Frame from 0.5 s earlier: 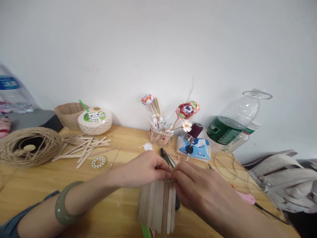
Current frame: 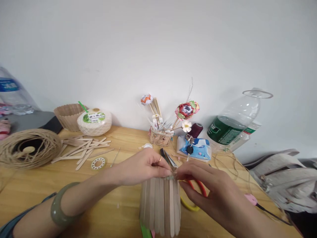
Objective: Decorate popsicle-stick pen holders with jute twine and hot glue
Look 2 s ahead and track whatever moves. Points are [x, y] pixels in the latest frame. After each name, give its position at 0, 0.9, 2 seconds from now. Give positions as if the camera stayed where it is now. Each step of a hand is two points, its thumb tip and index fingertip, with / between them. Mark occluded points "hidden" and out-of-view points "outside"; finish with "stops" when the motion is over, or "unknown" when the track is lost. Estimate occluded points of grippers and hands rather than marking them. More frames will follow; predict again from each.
popsicle-stick pen holder with twine trim: [160, 202] [168, 188] [178, 176]
left hand: [173, 174]/[170, 187] [174, 170]/[176, 181] [177, 164]/[176, 163]
right hand: [184, 179]/[178, 184] [182, 176]/[173, 173] [175, 185]/[185, 156]

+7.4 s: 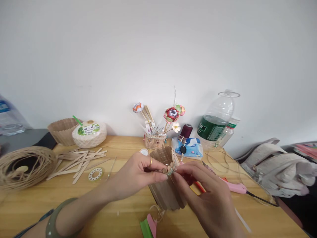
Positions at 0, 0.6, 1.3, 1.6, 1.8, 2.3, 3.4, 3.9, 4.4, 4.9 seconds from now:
popsicle-stick pen holder with twine trim: [166, 180] [164, 182] [164, 205] [165, 206] [165, 205] [161, 209] [166, 191] [168, 185] [169, 171] [168, 169]
left hand: [169, 176]/[171, 186] [169, 176]/[176, 182] [167, 193]/[160, 200] [168, 194]/[161, 202] [168, 192]/[162, 202] [167, 189]/[161, 199] [169, 179]/[163, 183] [153, 143]/[167, 143] [160, 170]/[162, 135] [160, 168]/[160, 135]
right hand: [177, 172]/[174, 179] [178, 182]/[168, 175] [171, 183]/[173, 184] [171, 183]/[174, 186] [171, 183]/[172, 185] [178, 182]/[169, 182] [174, 175]/[170, 179] [183, 163]/[180, 166] [190, 161]/[184, 160] [189, 159]/[186, 162]

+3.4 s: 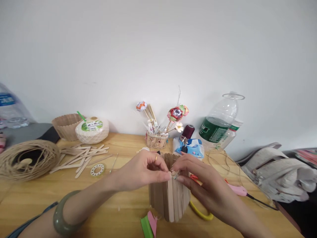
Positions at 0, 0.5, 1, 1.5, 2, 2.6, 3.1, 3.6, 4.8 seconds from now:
popsicle-stick pen holder with twine trim: [169, 188] [171, 184] [172, 169] [171, 167] [168, 162] [169, 165] [169, 168] [170, 161] [166, 152]
left hand: [173, 177]/[166, 181] [158, 141]/[171, 142] [164, 168]/[166, 134] [164, 166]/[164, 134] [167, 162]/[160, 133] [164, 159]/[163, 136] [159, 159]/[164, 135] [165, 164]/[157, 127] [166, 151]/[155, 126]
right hand: [178, 174]/[173, 177] [187, 162]/[183, 165] [194, 161]/[188, 159] [193, 158]/[190, 161] [192, 158]/[190, 156] [198, 158]/[190, 155] [209, 156]/[200, 159] [200, 165]/[197, 160] [162, 166]/[185, 138]

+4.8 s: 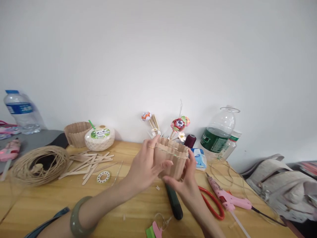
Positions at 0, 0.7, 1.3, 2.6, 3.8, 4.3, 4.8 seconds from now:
popsicle-stick pen holder with twine trim: [171, 160] [171, 174] [171, 167] [148, 170] [149, 175] [140, 174] [142, 170]
left hand: [172, 159]/[160, 135] [167, 161]/[171, 158] [151, 140]/[155, 132] [137, 175]/[139, 160] [142, 181]/[144, 180] [137, 178]/[142, 179] [139, 177]/[140, 181]
right hand: [167, 173]/[188, 148] [180, 183]/[178, 157] [175, 178]/[180, 153] [145, 185]/[160, 164] [145, 180]/[159, 155] [143, 176]/[141, 177] [143, 177]/[142, 180]

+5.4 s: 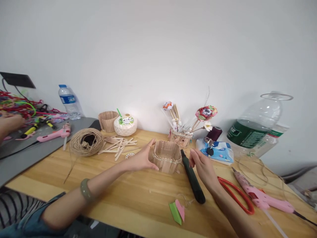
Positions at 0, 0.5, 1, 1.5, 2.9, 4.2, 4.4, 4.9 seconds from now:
popsicle-stick pen holder with twine trim: [166, 157] [170, 151] [176, 149] [177, 154] hidden [160, 140] [158, 139] [155, 135]
left hand: [160, 172]/[156, 138] [167, 152]/[166, 140] [184, 162]/[172, 141] [172, 161]/[170, 145] unknown
right hand: [189, 148]/[188, 159] [181, 154]/[182, 140] [179, 160]/[187, 143] [177, 169]/[172, 158] [175, 168]/[172, 168] [172, 170]/[168, 164] [163, 175]/[160, 163] [159, 167]/[157, 156]

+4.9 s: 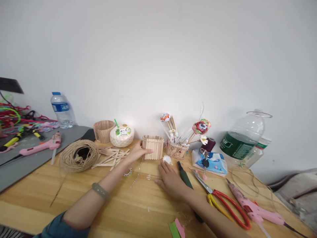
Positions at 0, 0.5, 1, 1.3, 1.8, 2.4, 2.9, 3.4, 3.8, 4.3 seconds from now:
popsicle-stick pen holder with twine trim: [153, 147] [154, 142] [156, 141] [157, 142] [156, 143] [156, 146] stops
white bottle cap: [167, 159] [150, 181] stops
thin clear plastic strip: [136, 177] [136, 177] [136, 177] [136, 177] [135, 177] [164, 158] hidden hidden hidden hidden
left hand: [154, 151]/[151, 141] [156, 146]/[152, 136] [157, 145]/[153, 136] [158, 145]/[155, 136] [156, 148]/[153, 138] [157, 154]/[155, 139] [157, 157]/[155, 140] stops
right hand: [156, 181]/[154, 169] [158, 172]/[153, 165] [158, 169]/[156, 162] [162, 169]/[162, 165] [137, 179]/[136, 174] [166, 162]/[160, 164] [202, 145]/[202, 144] [190, 142]/[191, 140] [191, 146]/[192, 143] [191, 146]/[192, 143]

